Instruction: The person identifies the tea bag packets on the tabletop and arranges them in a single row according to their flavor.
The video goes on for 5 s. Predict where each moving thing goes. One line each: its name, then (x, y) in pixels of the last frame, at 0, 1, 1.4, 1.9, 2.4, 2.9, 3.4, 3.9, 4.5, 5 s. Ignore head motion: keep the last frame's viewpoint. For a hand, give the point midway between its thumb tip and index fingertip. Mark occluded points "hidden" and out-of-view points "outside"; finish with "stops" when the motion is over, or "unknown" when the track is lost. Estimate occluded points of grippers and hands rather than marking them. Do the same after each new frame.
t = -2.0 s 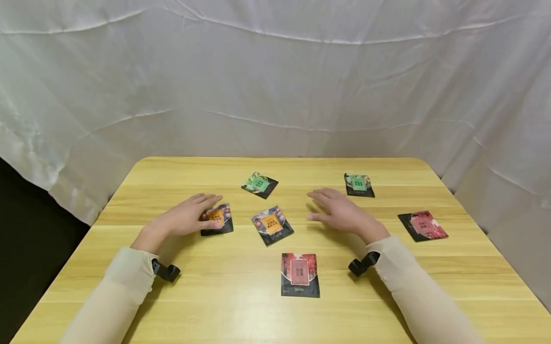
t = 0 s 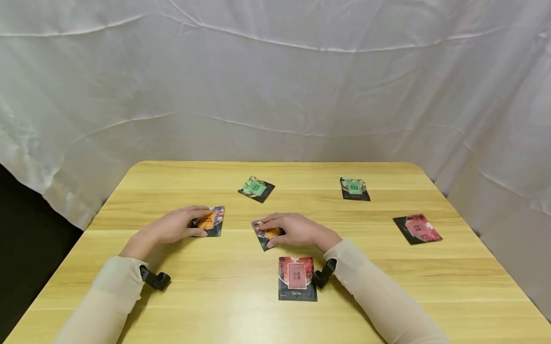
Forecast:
orange-label tea packet: (208, 222) (198, 217) stops
orange-label tea packet: (272, 233) (274, 232) (276, 232) (277, 230) (275, 230) (272, 228) (267, 226) (260, 225) (251, 224) (245, 223)
left hand: (212, 221) (202, 216) stops
right hand: (263, 236) (268, 230) (270, 231) (269, 230) (267, 230) (265, 230) (259, 228) (252, 227) (243, 226) (237, 225)

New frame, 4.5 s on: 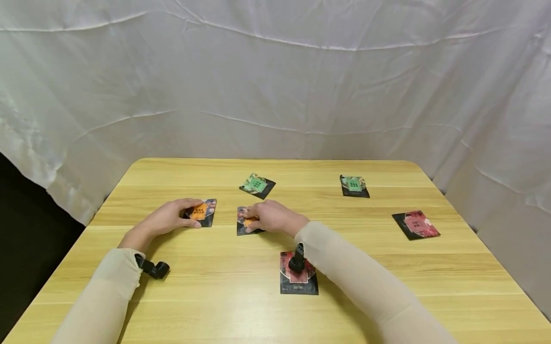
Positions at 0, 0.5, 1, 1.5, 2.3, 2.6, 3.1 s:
orange-label tea packet: (252, 221) (247, 219) (243, 216) (233, 214) (227, 213) stops
right hand: (245, 222) (239, 221) (236, 219) (226, 217) (221, 215) (223, 213) (228, 203)

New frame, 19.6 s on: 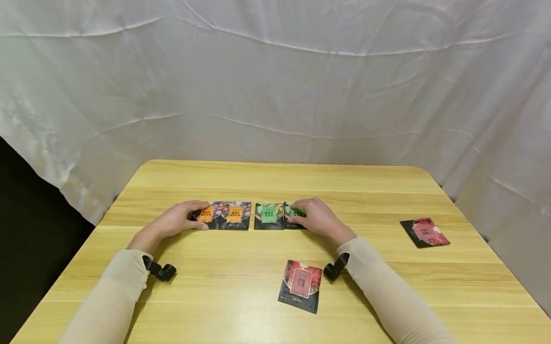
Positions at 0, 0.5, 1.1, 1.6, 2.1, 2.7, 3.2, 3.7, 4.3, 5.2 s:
right hand: (291, 213) (291, 213) (291, 212) (291, 212) (295, 215) (301, 237) (299, 267) (293, 283) (291, 292) (299, 283)

